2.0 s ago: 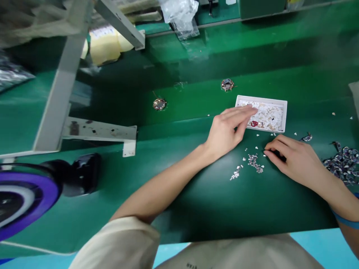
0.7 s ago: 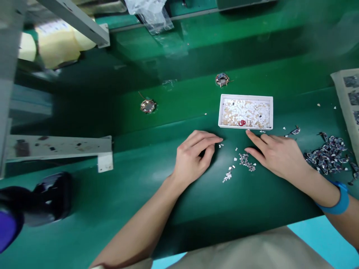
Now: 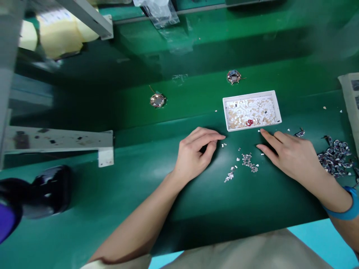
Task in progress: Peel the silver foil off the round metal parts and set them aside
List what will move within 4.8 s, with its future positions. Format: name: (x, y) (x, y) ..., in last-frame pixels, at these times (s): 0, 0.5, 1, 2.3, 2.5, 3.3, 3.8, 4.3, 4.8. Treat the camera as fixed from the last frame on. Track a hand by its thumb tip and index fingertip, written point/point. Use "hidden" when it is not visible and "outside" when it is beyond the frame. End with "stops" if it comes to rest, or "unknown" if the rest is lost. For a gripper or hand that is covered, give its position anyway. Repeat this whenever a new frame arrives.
round metal part: (158, 100) (158, 100) (158, 100) (158, 100) (158, 100) (158, 100) (158, 100) (158, 100) (205, 97)
small curved black and silver piece: (300, 133) (300, 133) hidden (294, 139) (284, 135) (251, 164) (251, 170) (257, 154) (254, 153)
left hand: (215, 138)/(225, 140) (215, 138)/(225, 140) (216, 139)/(225, 140) (211, 135)/(220, 136) (223, 145)/(228, 140) (249, 167)/(250, 167) (250, 174)/(247, 176) (248, 126)/(238, 129) (207, 98)/(199, 93)
right hand: (260, 146)/(262, 130) (259, 142)/(257, 130) (279, 120)/(279, 122) (299, 137)/(297, 136) (288, 139)/(284, 140) (255, 165)/(251, 164) (254, 168)/(252, 173) (261, 152)/(259, 154) (260, 154)/(255, 151)

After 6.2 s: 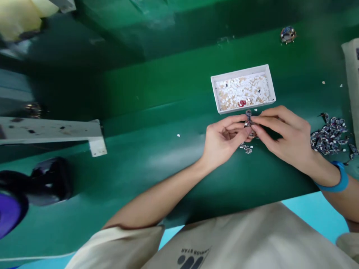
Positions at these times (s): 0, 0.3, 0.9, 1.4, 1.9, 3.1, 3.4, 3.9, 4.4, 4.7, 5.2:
round metal part: (250, 129) (249, 131) (247, 129) (242, 134) (245, 131) (251, 134) (249, 132) (251, 127) (254, 128) (249, 134) (234, 119)
small curved black and silver piece: (248, 116) (252, 117) (245, 114) (249, 119) (247, 116) (252, 126) (252, 126) (252, 126) (254, 126) hidden hidden
left hand: (258, 130)/(251, 121) (259, 131)/(253, 122) (255, 127)/(249, 120) (255, 128)/(250, 126) (252, 125)/(251, 122) (253, 131)/(254, 125) (251, 129)/(249, 126) (253, 131)/(252, 124) (255, 134)/(253, 127) (254, 133)/(252, 129) (238, 119)/(232, 118)
right hand: (257, 126)/(250, 122) (256, 125)/(253, 126) (258, 125)/(260, 126) (311, 128)/(269, 146) (264, 176)/(251, 158) (260, 128)/(261, 131) (258, 131)/(263, 137) (256, 131)/(260, 137) (254, 127)/(263, 130) (256, 133)/(258, 135) (266, 136)/(265, 137)

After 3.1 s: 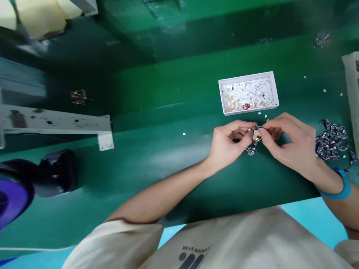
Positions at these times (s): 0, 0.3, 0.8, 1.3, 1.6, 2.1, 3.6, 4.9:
round metal part: (256, 135) (254, 134) (255, 131) (258, 131) (255, 137) (242, 123) (257, 148) (255, 138)
left hand: (256, 134)/(257, 128) (255, 132)/(253, 128) (256, 134)/(255, 127) (259, 136)/(256, 130) (257, 135)/(255, 132) (243, 121)/(237, 120) (255, 143)/(261, 131) (259, 137)/(249, 136)
right hand: (263, 130)/(264, 134) (261, 134)/(266, 140) (259, 134)/(263, 139) (258, 130)/(265, 133) (259, 135)/(261, 138) (268, 139)/(267, 140) (267, 129)/(263, 128) (263, 138)/(260, 137)

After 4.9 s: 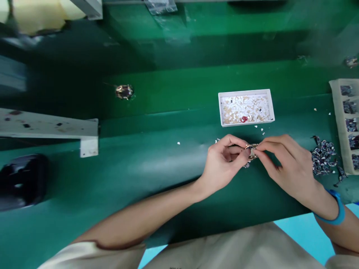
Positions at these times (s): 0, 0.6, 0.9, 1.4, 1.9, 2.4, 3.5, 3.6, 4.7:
round metal part: (251, 152) (252, 150) (250, 151) (194, 83) (204, 81) stops
round metal part: (124, 92) (124, 92) (124, 92) (124, 92) (124, 92) (124, 92) (124, 92) (124, 92) (176, 86)
small curved black and silver piece: hidden hidden hidden hidden hidden (252, 143) (250, 153) (251, 153) (251, 151)
left hand: (256, 152)/(246, 150) (253, 153)/(245, 151) (250, 155)/(245, 152) (190, 87)/(187, 82) (184, 88)/(183, 84) (246, 149)/(250, 144) (249, 156)/(249, 157) (249, 157)/(248, 159) (178, 90)/(168, 86)
right hand: (259, 153)/(257, 152) (257, 148)/(258, 149) (254, 148)/(256, 147) (318, 127)/(313, 127) (299, 137)/(302, 137) (259, 147)/(259, 141) (253, 153)/(252, 156) (254, 154)/(252, 157) (256, 151)/(254, 152)

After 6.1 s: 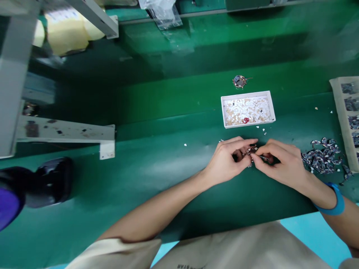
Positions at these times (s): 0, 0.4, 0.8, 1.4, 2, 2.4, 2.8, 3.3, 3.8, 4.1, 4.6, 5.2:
small curved black and silver piece: (253, 149) (253, 151) (258, 151) (253, 138) (254, 139) (256, 145) (252, 146) hidden hidden hidden hidden hidden
left hand: (249, 154)/(259, 144) (252, 155)/(262, 149) (249, 150)/(258, 148) (253, 152)/(255, 144) (252, 148)/(252, 142) (251, 149)/(252, 147) (250, 148)/(251, 146) (252, 150)/(252, 144) (254, 151)/(254, 145) (254, 152)/(255, 145) (256, 151)/(250, 149) (252, 145)/(243, 145)
right hand: (256, 153)/(258, 157) (257, 150)/(261, 156) (256, 153)/(258, 152) (257, 146)/(254, 145) (255, 150)/(254, 150) (258, 149)/(262, 152) (257, 150)/(260, 154) (256, 146)/(260, 152) (255, 145)/(265, 154) (256, 144)/(267, 153) (255, 148)/(257, 151) (257, 145)/(252, 142)

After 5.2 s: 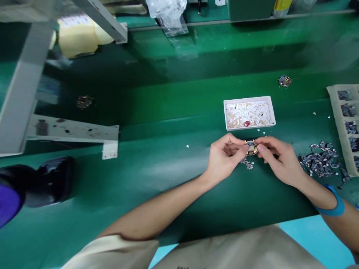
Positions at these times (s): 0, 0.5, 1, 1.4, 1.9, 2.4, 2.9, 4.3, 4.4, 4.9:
round metal part: (251, 147) (250, 148) (242, 142) (261, 157) (262, 161) (254, 151) (254, 153) (199, 91) stops
round metal part: (85, 102) (85, 102) (85, 102) (85, 102) (85, 102) (85, 102) (85, 102) (128, 96) (136, 95) (251, 150)
left hand: (253, 147)/(244, 147) (248, 148)/(244, 145) (244, 141)/(236, 142) (252, 158)/(257, 147) (255, 164)/(260, 154) (254, 155)/(249, 152) (255, 156)/(251, 153) (149, 93)/(135, 99) (149, 94)/(134, 97) (242, 147)/(242, 139)
right hand: (258, 148)/(253, 145) (262, 146)/(261, 145) (257, 155)/(261, 153) (261, 148)/(260, 149) (260, 151)/(256, 151) (259, 150)/(258, 150) (257, 149)/(257, 150) (240, 149)/(238, 147) (240, 147)/(238, 147) (254, 139)/(248, 138)

